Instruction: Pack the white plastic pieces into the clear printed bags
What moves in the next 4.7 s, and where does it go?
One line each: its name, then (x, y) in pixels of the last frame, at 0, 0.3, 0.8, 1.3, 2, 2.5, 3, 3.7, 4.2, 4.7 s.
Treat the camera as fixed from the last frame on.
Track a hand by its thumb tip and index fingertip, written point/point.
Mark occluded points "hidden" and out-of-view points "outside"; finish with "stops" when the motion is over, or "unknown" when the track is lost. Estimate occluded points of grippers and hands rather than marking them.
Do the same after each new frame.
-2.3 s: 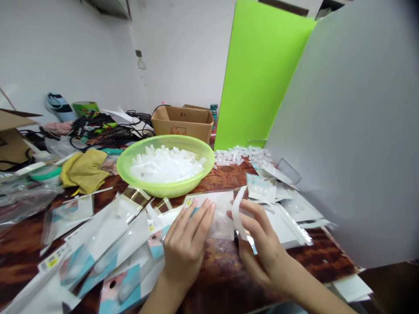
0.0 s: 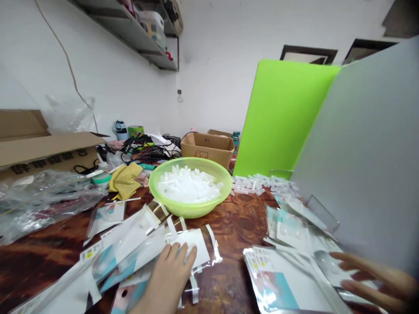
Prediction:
clear printed bag: (189, 249) (203, 247) (188, 244) (169, 241) (213, 244) (209, 252) (208, 247) (214, 253) (212, 259) (219, 274)
white plastic piece: hidden hidden hidden (220, 177) (254, 241) (237, 256) (229, 248) (229, 257) (227, 271) (230, 273)
left hand: (184, 264)/(195, 247) (202, 260)/(211, 247) unknown
right hand: (337, 258)/(323, 245) (227, 179)/(228, 178) (211, 183)/(212, 179) (223, 179)/(225, 175) (259, 261)/(251, 244) (255, 278)/(251, 273) (243, 258)/(241, 241) (253, 256)/(253, 251) (248, 268)/(259, 284) (248, 271)/(249, 260)

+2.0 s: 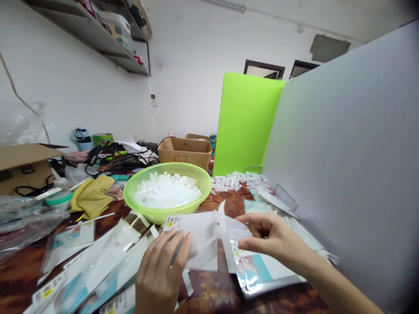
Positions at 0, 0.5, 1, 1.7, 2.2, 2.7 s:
clear printed bag: (195, 240) (191, 247) (191, 244) (196, 248) (195, 254) (202, 267)
white plastic piece: (230, 229) (218, 247) (211, 242) (211, 250) (211, 263) (213, 265)
left hand: (172, 255)/(189, 238) (175, 263)/(193, 249) (172, 262)/(189, 246) (180, 265)/(199, 248) (180, 268)/(198, 253) (187, 283)/(205, 267)
right hand: (234, 245)/(229, 233) (234, 262)/(231, 259) (223, 248)/(221, 233) (230, 242)/(232, 240) (227, 255)/(238, 267) (228, 258)/(229, 249)

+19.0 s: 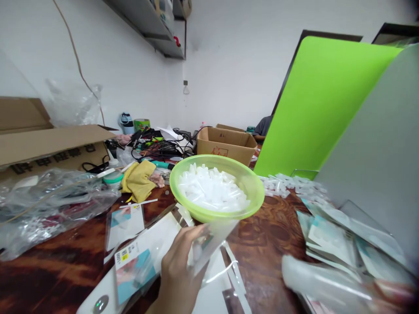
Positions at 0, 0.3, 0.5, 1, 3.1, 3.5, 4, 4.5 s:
clear printed bag: (209, 244) (224, 259) (221, 254) (222, 263) hidden hidden hidden hidden
clear printed bag: hidden hidden hidden hidden (212, 251) (213, 244) (260, 236) (369, 221)
white plastic piece: hidden (265, 244) (227, 252) hidden hidden hidden hidden hidden
white plastic piece: hidden hidden hidden hidden hidden (286, 182) (381, 291) (356, 232)
left hand: (207, 244)/(209, 228) (205, 257)/(220, 243) (197, 263)/(215, 237) (206, 264)/(220, 240) (203, 250)/(200, 220) (211, 247)/(216, 239) (249, 233)/(241, 242) (278, 214)/(316, 201)

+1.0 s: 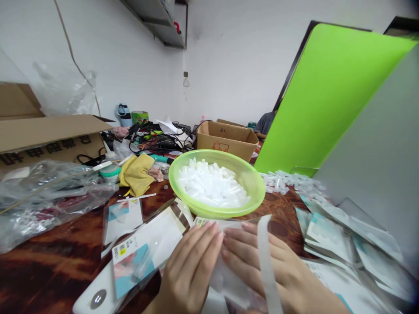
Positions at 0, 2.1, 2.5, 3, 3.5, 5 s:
clear printed bag: hidden (213, 250) (214, 241) (264, 235) (394, 223) outside
white plastic piece: hidden hidden (293, 179) (405, 301) (373, 235) hidden
left hand: (207, 261)/(222, 237) (204, 247)/(201, 217) (212, 243)/(217, 236) (251, 231)/(244, 240) (284, 212)/(326, 200) (291, 219)/(287, 189)

